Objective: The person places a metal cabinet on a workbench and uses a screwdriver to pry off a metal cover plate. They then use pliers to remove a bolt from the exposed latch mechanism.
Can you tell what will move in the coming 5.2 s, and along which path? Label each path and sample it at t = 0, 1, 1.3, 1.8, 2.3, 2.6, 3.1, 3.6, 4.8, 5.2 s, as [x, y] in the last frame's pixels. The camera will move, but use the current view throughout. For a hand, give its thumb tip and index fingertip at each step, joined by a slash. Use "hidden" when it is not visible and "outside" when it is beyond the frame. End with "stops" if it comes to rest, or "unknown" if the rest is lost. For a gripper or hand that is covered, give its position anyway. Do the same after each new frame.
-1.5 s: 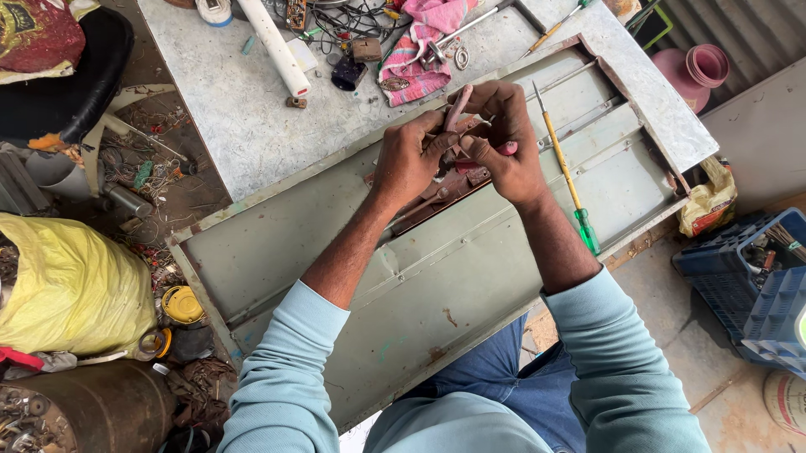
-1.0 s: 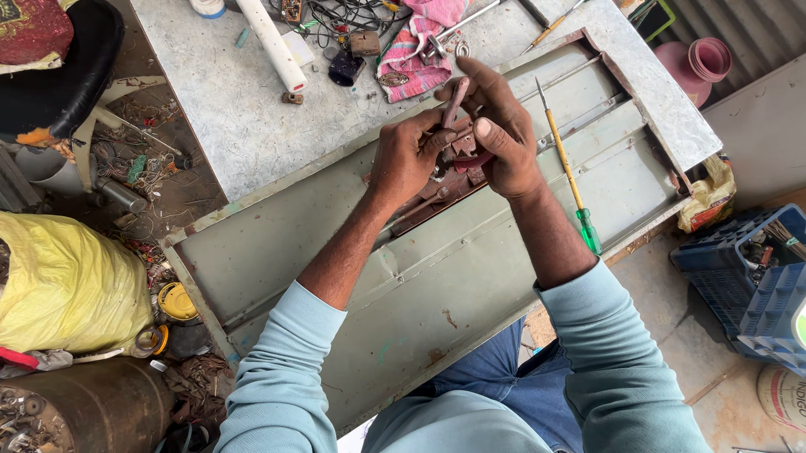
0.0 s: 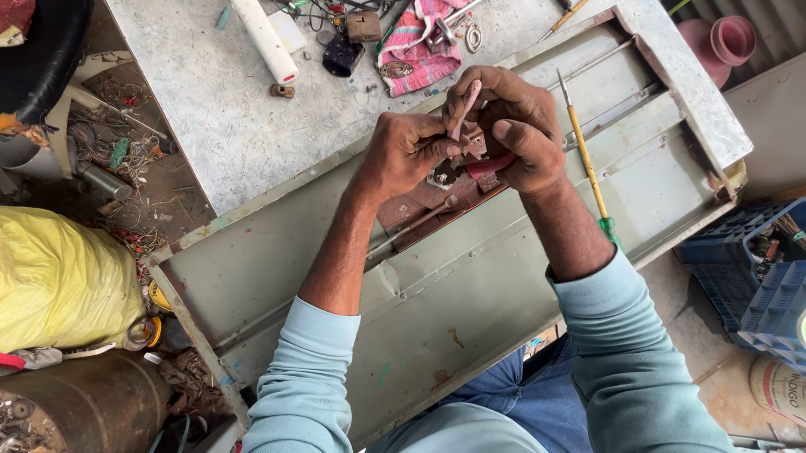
pliers with red and pink handles: [465, 138] [464, 145] [502, 195] [474, 230] [443, 219] [437, 212] [426, 211] [420, 211] [430, 214] [444, 224]
left hand: [464, 147]/[463, 135] [465, 139]/[469, 122] [516, 185]/[535, 165] [478, 162]/[484, 128] [386, 120]/[376, 112] [379, 116]/[372, 115] [375, 116]/[368, 116] [372, 124]/[370, 116] [411, 182]/[376, 115] [408, 186]/[379, 122]
right hand: [506, 134]/[458, 90] [494, 193]/[506, 103] [619, 244]/[535, 192] [499, 297]/[481, 277] [456, 285]/[449, 265] [444, 278]/[438, 257] [424, 245]/[389, 220] [423, 229]/[374, 225] [424, 262]/[386, 242] [452, 268]/[416, 269]

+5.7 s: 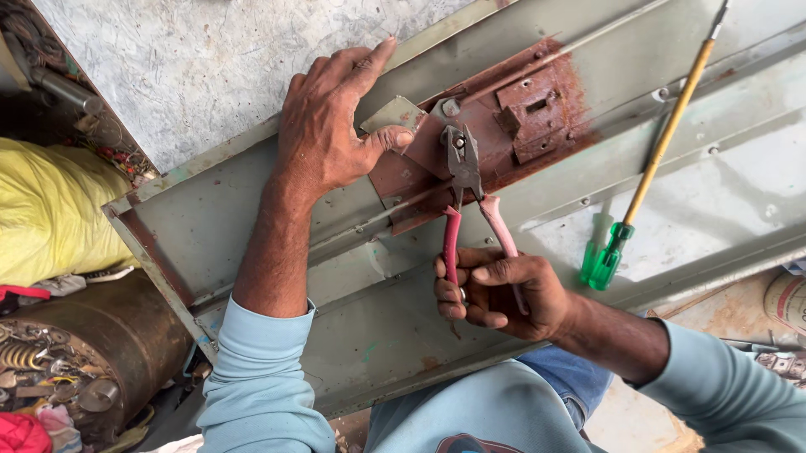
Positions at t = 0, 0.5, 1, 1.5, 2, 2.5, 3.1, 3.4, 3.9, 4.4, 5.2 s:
pliers with red and pink handles: [471, 209] [483, 207] [494, 200] [426, 216] [448, 220] [502, 201] [459, 223] [441, 226] [406, 218] [417, 221] [464, 226]
small metal nut on the latch bolt: [460, 142] [452, 148] [452, 148] [461, 145] [461, 149] [461, 147] [457, 153] [455, 154] stops
left hand: [415, 145]/[388, 41] [413, 159]/[384, 49] [412, 151]/[381, 48] [411, 141]/[389, 47] [418, 156]/[387, 53] [418, 159]/[382, 52] [416, 158]/[385, 58] [415, 157]/[383, 59] [415, 156]/[386, 64] [414, 161]/[381, 60] [414, 167]/[381, 64]
right hand: [483, 275]/[441, 272] [509, 270]/[475, 281] [530, 235]/[491, 266] [419, 264]/[364, 231] [445, 271]/[400, 264] [539, 236]/[506, 271] [481, 263]/[427, 241] [451, 275]/[396, 243] [392, 254]/[335, 235] [395, 272]/[353, 259] [482, 259]/[435, 284]

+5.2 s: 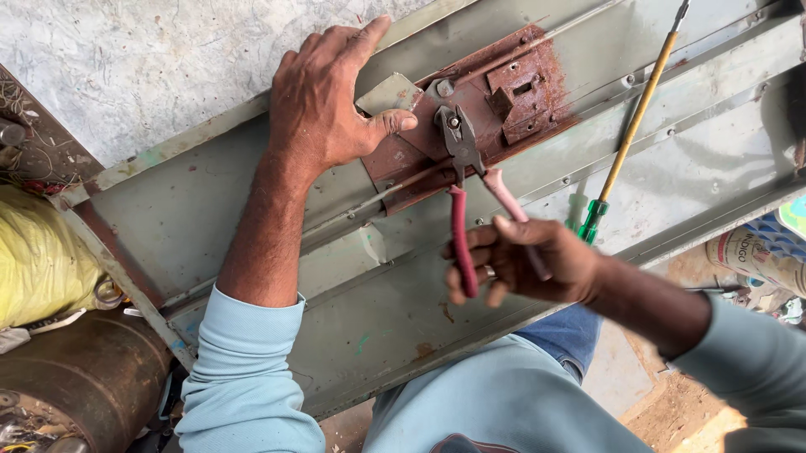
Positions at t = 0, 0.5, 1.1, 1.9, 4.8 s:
pliers with red and pink handles: [476, 186] [465, 186] [406, 186] [397, 140] [462, 208]
small metal nut on the latch bolt: [455, 122] [454, 123] [451, 128] [448, 117] [466, 138]
left hand: [416, 132]/[380, 19] [413, 132]/[377, 21] [413, 131]/[376, 28] [401, 107]/[376, 38] [415, 145]/[383, 67]
right hand: [500, 215]/[448, 252] [506, 217]/[417, 220] [401, 206]/[327, 184] [373, 145]/[312, 111] [469, 235]/[422, 267]

